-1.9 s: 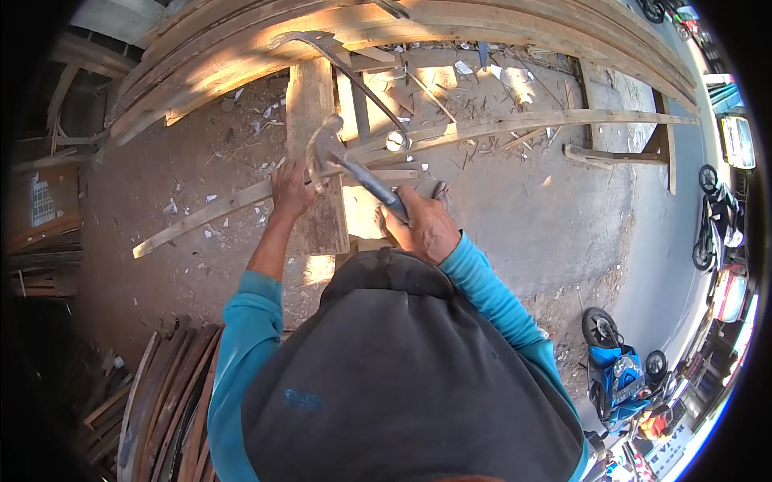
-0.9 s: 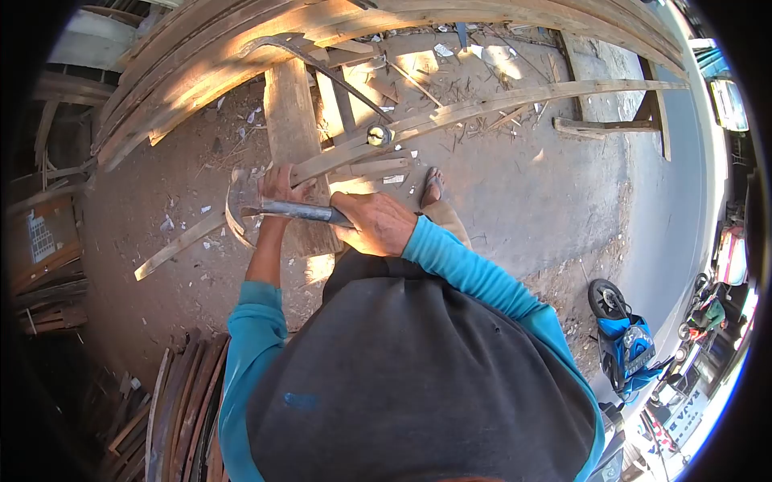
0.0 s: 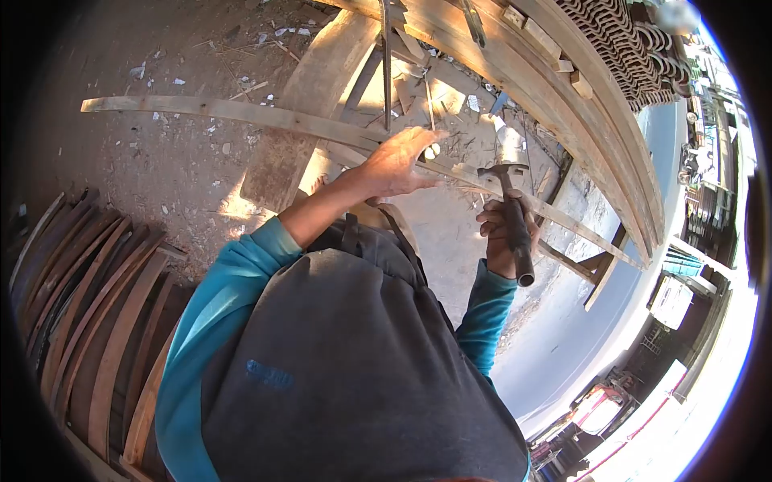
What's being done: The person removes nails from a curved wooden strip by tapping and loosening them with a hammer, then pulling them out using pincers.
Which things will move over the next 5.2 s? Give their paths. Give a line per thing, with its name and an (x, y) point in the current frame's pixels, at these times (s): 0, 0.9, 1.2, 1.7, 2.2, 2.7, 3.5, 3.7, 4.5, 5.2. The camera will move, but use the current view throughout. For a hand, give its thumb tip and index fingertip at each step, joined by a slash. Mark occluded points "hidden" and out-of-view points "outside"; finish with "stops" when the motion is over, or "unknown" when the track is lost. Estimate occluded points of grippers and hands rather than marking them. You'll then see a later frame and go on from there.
long curved wooden strip: (386, 145) (409, 162) (386, 151) (384, 152) (400, 159) (402, 154) (397, 150) (401, 152) (398, 151) (438, 162)
claw hammer with metal handle: (513, 214) (495, 140) (434, 118) (418, 112) (401, 114) (396, 111) (410, 112) (408, 113) (478, 135) (528, 147)
left hand: (437, 177)/(443, 139) (404, 143)/(397, 129) (377, 147)/(363, 131) (381, 160)/(366, 134) (379, 161)/(352, 144) (452, 163)/(388, 164) (423, 167)/(378, 162) (358, 135)/(349, 150) (358, 122)/(348, 148) (480, 174)/(474, 147)
right hand: (526, 212)/(511, 189) (505, 139)/(504, 135) (407, 126)/(414, 119) (387, 106)/(395, 108) (349, 115)/(360, 112) (340, 104)/(347, 102) (357, 89)/(372, 96) (362, 89)/(378, 93) (482, 104)/(494, 118) (585, 129)/(580, 139)

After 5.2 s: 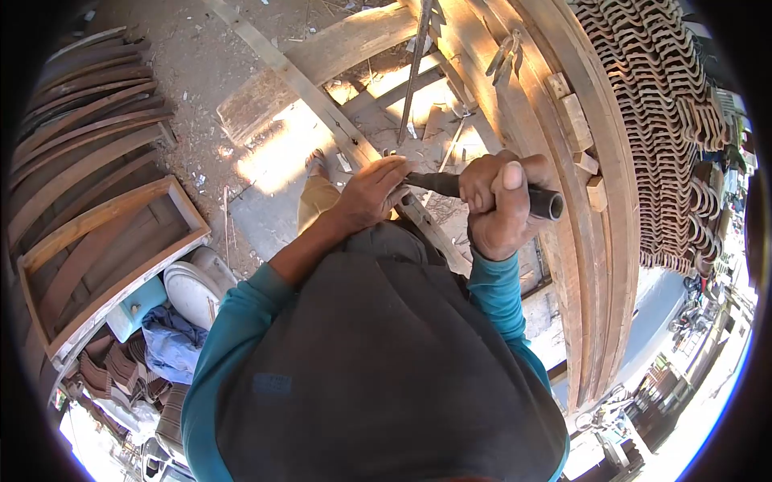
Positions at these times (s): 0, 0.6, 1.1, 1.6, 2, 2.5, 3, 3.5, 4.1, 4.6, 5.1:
long curved wooden strip: (368, 163) (369, 155) (389, 176) (345, 134) (343, 125) (341, 138) (338, 145) (330, 140) (333, 143) (334, 142) (342, 149)
claw hammer with metal handle: (458, 187) (577, 141) (558, 161) (558, 161) (558, 161) (558, 161) (558, 161) (558, 161) hidden hidden hidden
metal pincers: (505, 55) (505, 55) (505, 55) (511, 51) (458, 142) (330, 194) (305, 193) (290, 183) (294, 188) (308, 196) (330, 230)
left hand: (408, 201)/(413, 168) (356, 143)/(356, 130) (358, 145)/(356, 141) (342, 140)/(347, 132) (325, 130)/(351, 102) (322, 132)/(335, 117) (315, 126)/(338, 119) stops
right hand: (511, 167)/(508, 187) (616, 212)/(613, 193) (603, 164)/(608, 171) (500, 63)/(512, 66) (439, 152)/(432, 153) (323, 217)/(318, 208) (299, 217)/(292, 201) (294, 204)/(289, 188) (292, 201)/(290, 187) (301, 208)/(294, 204) (326, 246)/(323, 237)

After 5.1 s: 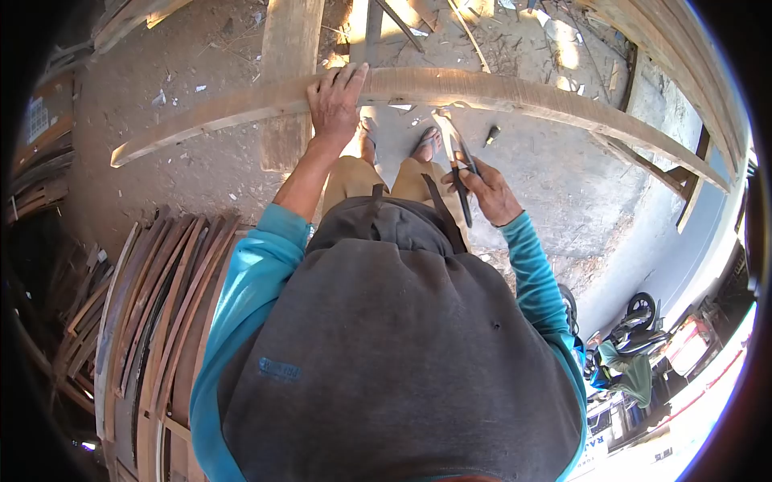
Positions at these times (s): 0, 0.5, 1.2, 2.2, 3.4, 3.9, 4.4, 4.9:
long curved wooden strip: (392, 86) (376, 85) (377, 83) (377, 82) (375, 85) (379, 88) (391, 89) (402, 72)
metal pincers: (456, 154) (403, 141) (396, 139) (374, 142) (387, 145) (394, 144) (413, 141) (469, 124)
left hand: (349, 98)/(365, 67) (356, 101)/(364, 66) (360, 103)/(366, 65) (355, 103)/(372, 63) (354, 101)/(371, 64) (357, 107)/(371, 67) (357, 106)/(371, 67) (346, 87)/(371, 52)
right hand: (465, 171)/(454, 167) (417, 162)/(408, 152) (406, 154)/(389, 154) (367, 153)/(361, 165) (393, 167)/(390, 157) (389, 164)/(386, 169) (412, 172)/(419, 166) (477, 154)/(473, 148)

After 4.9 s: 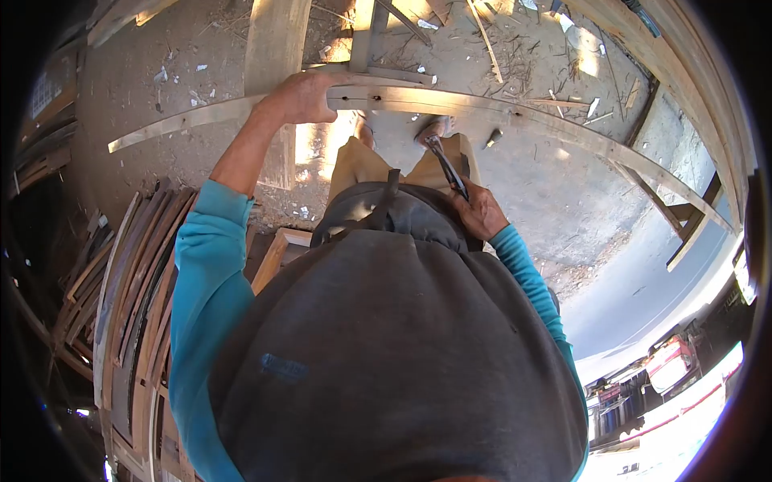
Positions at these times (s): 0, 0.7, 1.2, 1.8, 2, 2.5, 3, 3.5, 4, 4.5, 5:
long curved wooden strip: (386, 98) (356, 95) (352, 94) (354, 94) (352, 95) (356, 97) (349, 106) (354, 110) (357, 113) (368, 112) (364, 138)
metal pincers: (448, 166) (382, 130) (386, 123) (378, 133) (283, 97) (340, 86) (382, 173) (368, 179) (386, 183) (464, 200) (446, 215)
left hand: (326, 112)/(355, 74) (329, 115)/(336, 96) (335, 112)/(339, 88) (337, 118)/(340, 96) (333, 114)/(337, 91) (333, 113)/(338, 89) (336, 125)/(343, 92) (340, 122)/(348, 90) (338, 126)/(351, 89) (338, 131)/(354, 91) (343, 158)/(348, 122)
right hand: (454, 194)/(452, 184) (389, 172)/(393, 125) (411, 156)/(392, 105) (412, 183)/(386, 114) (318, 138)/(260, 85) (359, 153)/(354, 93) (386, 213)/(391, 186) (368, 204)/(363, 188) (382, 203)/(379, 198) (467, 229)/(474, 221) (438, 235)/(439, 226)

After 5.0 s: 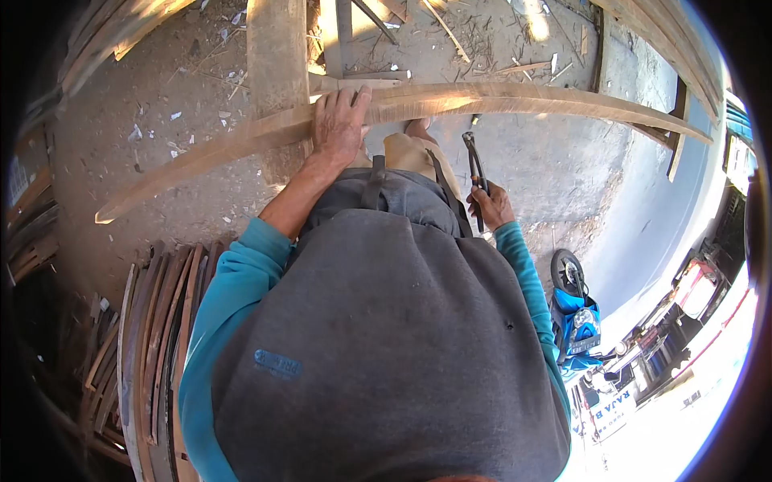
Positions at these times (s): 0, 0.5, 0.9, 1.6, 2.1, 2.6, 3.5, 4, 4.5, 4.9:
long curved wooden strip: (388, 104) (390, 107) (395, 88) (381, 79) (379, 78) (378, 79) (373, 82) stops
metal pincers: (475, 169) (476, 173) (464, 166) (408, 135) (413, 134) (409, 134) (408, 135) (408, 134) (403, 136) (401, 136)
left hand: (369, 130)/(371, 89) (369, 130)/(371, 91) (356, 105)/(368, 68) (347, 105)/(364, 61) (344, 104)/(361, 61) (345, 101)/(361, 60) (345, 99)/(364, 63) (346, 104)/(363, 62) (351, 100)/(366, 64) (350, 96)/(359, 67)
right hand: (475, 188)/(471, 184) (473, 192)/(470, 186) (461, 191)/(457, 183) (420, 167)/(408, 145) (423, 154)/(405, 148) (410, 156)/(393, 154) (415, 156)/(395, 157) (416, 148)/(391, 159) (397, 152)/(390, 171) (394, 152)/(387, 171)

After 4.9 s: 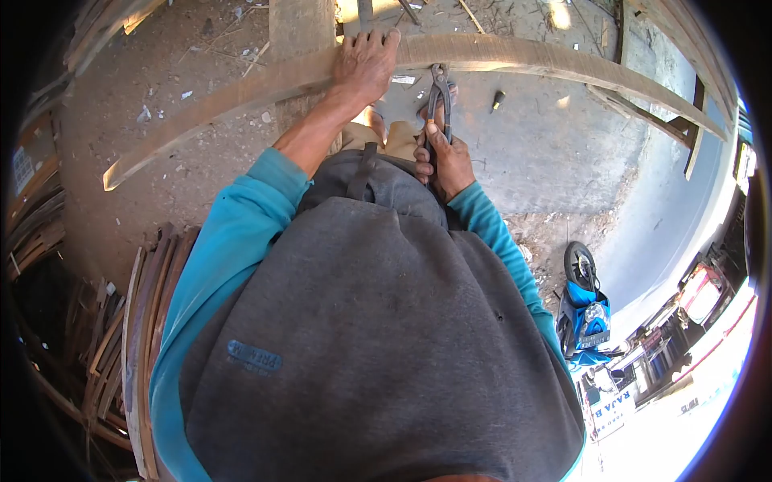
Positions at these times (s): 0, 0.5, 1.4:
long curved wooden strip: (403, 53) (386, 55) (372, 61)
left hand: (382, 65)/(394, 35) (295, 94)/(284, 22) (247, 114)/(237, 83)

